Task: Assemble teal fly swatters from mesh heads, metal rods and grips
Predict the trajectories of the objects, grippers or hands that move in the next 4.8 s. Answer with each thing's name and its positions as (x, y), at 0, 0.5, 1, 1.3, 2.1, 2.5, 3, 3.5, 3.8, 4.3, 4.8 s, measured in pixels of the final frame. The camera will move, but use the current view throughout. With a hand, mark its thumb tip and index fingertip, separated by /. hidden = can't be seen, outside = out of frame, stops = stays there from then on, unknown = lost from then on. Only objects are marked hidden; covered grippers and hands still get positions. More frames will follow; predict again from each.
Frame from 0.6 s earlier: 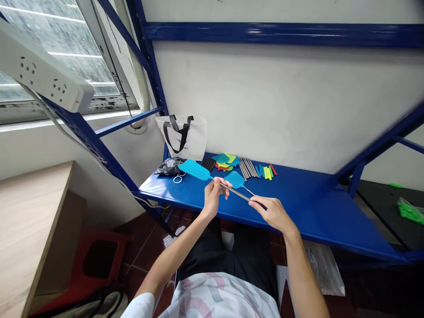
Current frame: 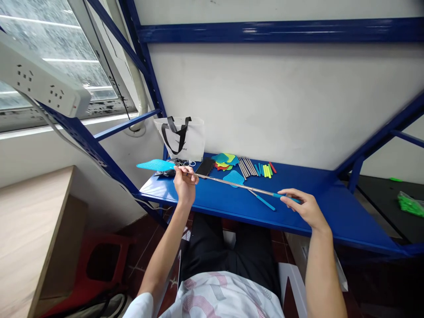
teal fly swatter with telescopic metal rod: (222, 181) (220, 190) (228, 190) (223, 182) (225, 181) (220, 189) (227, 190) (225, 183) (225, 181) (231, 183) (235, 187)
left hand: (176, 164)/(187, 172) (218, 182)/(228, 189) (230, 185)/(238, 195) (187, 166)/(196, 175) (173, 165)/(188, 169) (220, 185)/(233, 190) (229, 185)/(242, 191) (201, 169)/(211, 178) (177, 163)/(187, 171) (175, 163)/(190, 172) (218, 177)/(231, 186)
right hand: (280, 197)/(278, 195) (247, 193)/(244, 196) (242, 200)/(240, 202) (271, 196)/(270, 198) (315, 185)/(302, 182) (247, 192)/(244, 186) (247, 199)/(245, 198) (267, 196)/(266, 201) (291, 200)/(294, 203) (321, 198)/(317, 196) (293, 182)/(279, 177)

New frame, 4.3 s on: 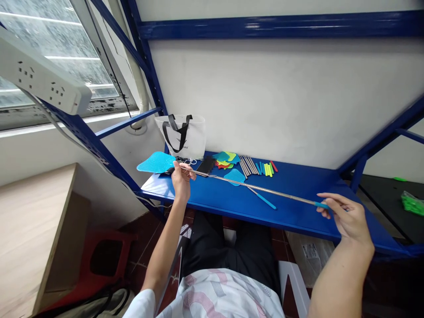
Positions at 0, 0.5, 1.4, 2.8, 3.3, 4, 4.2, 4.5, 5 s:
teal fly swatter with telescopic metal rod: (232, 181) (235, 185) (237, 186) (239, 190) stops
left hand: (176, 161)/(191, 170) (219, 176)/(232, 185) (234, 184)/(237, 193) (230, 187)/(229, 191) stops
right hand: (322, 197)/(318, 195) (294, 181)/(280, 176) (247, 193)/(251, 199) (265, 188)/(262, 189) stops

